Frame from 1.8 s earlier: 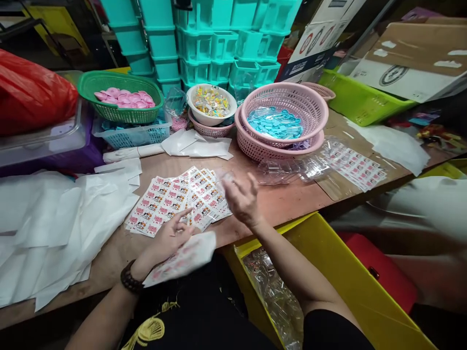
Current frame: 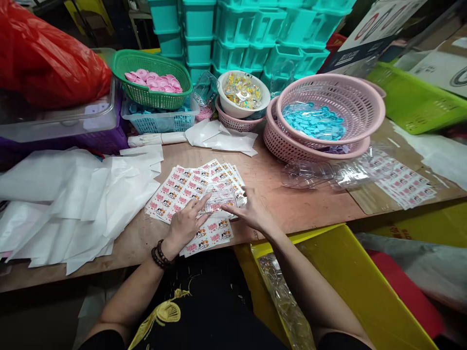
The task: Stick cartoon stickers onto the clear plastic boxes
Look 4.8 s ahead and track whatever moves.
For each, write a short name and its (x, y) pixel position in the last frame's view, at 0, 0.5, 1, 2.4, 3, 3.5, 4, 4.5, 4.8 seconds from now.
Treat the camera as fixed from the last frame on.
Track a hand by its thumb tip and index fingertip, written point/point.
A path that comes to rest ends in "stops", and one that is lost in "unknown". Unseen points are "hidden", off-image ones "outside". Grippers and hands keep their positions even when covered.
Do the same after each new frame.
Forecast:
cartoon sticker sheet: (211, 233) (178, 255) (168, 258) (203, 232) (207, 230) (207, 230) (208, 230) (205, 230) (198, 238)
clear plastic box: (223, 197) (201, 192) (184, 204) (188, 209) (188, 205) (186, 206) (187, 206) (188, 207) (272, 199)
left hand: (206, 213)/(209, 194) (187, 228)/(188, 209) (180, 239)/(178, 239) (191, 240)/(194, 238) (197, 239)/(200, 235) (197, 239)/(198, 237) (197, 239)/(197, 239) (195, 236)/(199, 231) (185, 241)/(189, 237)
right hand: (219, 205)/(234, 189) (201, 200)/(199, 179) (181, 241)/(182, 223) (204, 200)/(208, 200) (183, 191)/(190, 189) (183, 191)/(190, 189) (186, 192)/(190, 190) (193, 200)/(183, 180) (281, 201)/(275, 181)

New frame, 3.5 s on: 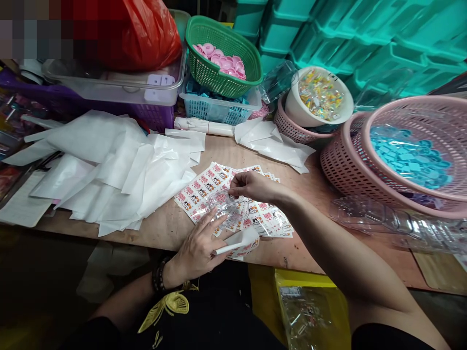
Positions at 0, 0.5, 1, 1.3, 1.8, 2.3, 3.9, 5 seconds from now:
cartoon sticker sheet: (239, 243) (240, 243) (238, 242) (233, 251) (273, 260) (260, 258) (193, 251) (215, 259)
clear plastic box: (225, 211) (226, 212) (226, 212) (327, 235) hidden hidden hidden hidden
clear plastic box: hidden hidden hidden hidden hidden hidden (386, 221) (239, 226)
left hand: (227, 249)/(227, 247) (226, 248)/(225, 248) (225, 245)/(231, 241) (219, 250)/(222, 247) (273, 250)/(263, 240) (249, 248)/(243, 219) (230, 223)/(232, 235) (228, 234)/(233, 212)
right hand: (225, 194)/(232, 194) (225, 195)/(232, 194) (229, 204)/(223, 180) (340, 242)/(336, 216) (320, 338)/(316, 326) (276, 258)/(278, 247) (356, 215)/(362, 200) (260, 240)/(262, 238)

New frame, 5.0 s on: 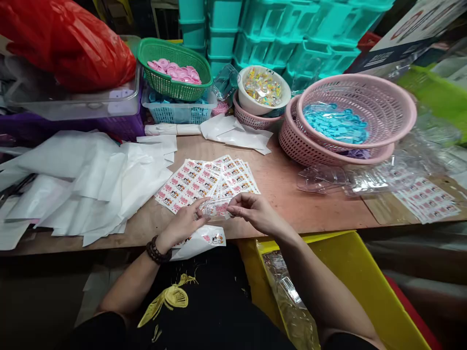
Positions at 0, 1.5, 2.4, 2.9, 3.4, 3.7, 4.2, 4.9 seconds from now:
cartoon sticker sheet: (200, 241) (204, 245) (225, 247) (222, 244) (227, 245) (232, 245) (233, 238) (145, 265)
clear plastic box: (217, 208) (224, 216) (290, 270) hidden hidden hidden hidden hidden
clear plastic box: hidden hidden hidden hidden hidden hidden (340, 176) (224, 191)
left hand: (208, 217)/(211, 198) (209, 222)/(216, 204) (238, 217)/(232, 199) (224, 227)/(219, 204) (235, 220)/(231, 222) (242, 233)/(230, 237) (223, 228)/(221, 227) (204, 219)/(209, 201)
right hand: (225, 207)/(231, 209) (228, 219)/(232, 209) (301, 262)/(309, 263) (232, 229)/(234, 228) (238, 216)/(236, 217) (265, 226)/(257, 226) (320, 180)/(339, 169) (220, 217)/(207, 212)

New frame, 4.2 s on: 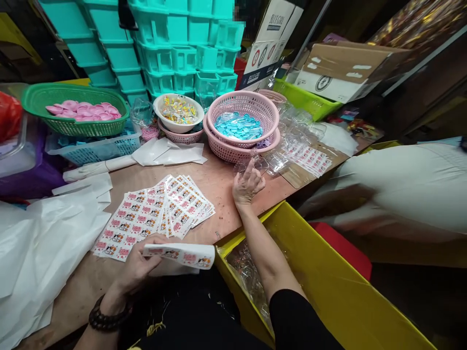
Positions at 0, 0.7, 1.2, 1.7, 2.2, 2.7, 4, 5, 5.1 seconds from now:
cartoon sticker sheet: (180, 257) (76, 349) (118, 328) (119, 318) (116, 317) (128, 305) (135, 285) (116, 311) (118, 308)
clear plastic box: (252, 165) (163, 213) (156, 219) (149, 216) (151, 216) (153, 217) (152, 212) stops
left hand: (166, 253)/(167, 251) (147, 252)/(157, 228) (145, 241)/(132, 225) (145, 236)/(138, 218) (147, 239)/(139, 217) (151, 236)/(147, 216) (132, 244)/(136, 249) (156, 246)/(159, 237) (156, 242)/(156, 242)
right hand: (241, 172)/(249, 160) (166, 241)/(150, 242) (150, 210)/(157, 206) (145, 208)/(150, 206) (148, 206)/(151, 207) (150, 207)/(151, 207) (129, 248)/(130, 248) (167, 227)/(162, 231) (167, 228)/(159, 229)

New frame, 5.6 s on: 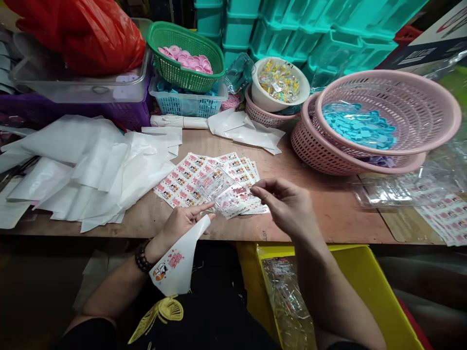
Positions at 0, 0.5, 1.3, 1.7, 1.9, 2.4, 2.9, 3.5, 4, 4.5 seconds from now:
cartoon sticker sheet: (177, 261) (180, 259) (189, 257) (183, 240) (180, 227) (154, 221) (151, 212) (173, 213) (171, 249) (101, 171)
clear plastic box: (214, 184) (214, 184) (214, 184) (216, 186) (211, 185) (198, 197) (200, 206) hidden hidden hidden
clear plastic box: (235, 201) (228, 199) (230, 202) (229, 201) (221, 200) (199, 207) (199, 211) hidden hidden hidden
left hand: (214, 218)/(216, 207) (209, 217)/(213, 205) (217, 222)/(226, 205) (203, 195)/(198, 176) (205, 185)/(199, 175) (190, 196)/(193, 183) (186, 179)/(186, 175) (152, 201)/(165, 168) (177, 209)/(172, 212) (63, 146)/(68, 158)
right hand: (243, 189)/(246, 194) (227, 192)/(235, 195) (228, 196)/(231, 189) (221, 186)/(228, 178) (214, 182)/(221, 188) (204, 194)/(212, 201) (207, 194)/(216, 202) (173, 215)/(183, 216) (178, 216)/(177, 213) (217, 222)/(212, 223)

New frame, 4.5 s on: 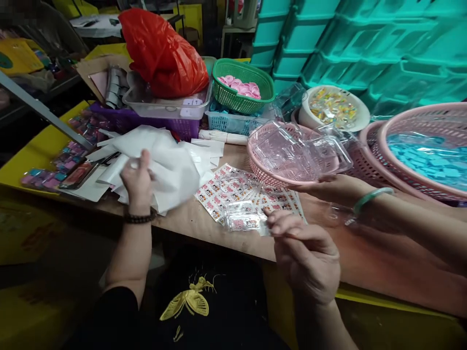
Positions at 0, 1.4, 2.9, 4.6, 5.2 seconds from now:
cartoon sticker sheet: (164, 170) (154, 150) stops
cartoon sticker sheet: (221, 191) (221, 191) (221, 191) (221, 191) (232, 207)
left hand: (150, 149)/(147, 157) (227, 221)/(228, 197) (227, 222)/(226, 201) outside/(284, 345) (219, 206)/(210, 192)
right hand: (278, 233)/(274, 233) (243, 206)/(251, 216) (252, 205)/(258, 211) (292, 241)/(285, 226) (234, 243)/(229, 241)

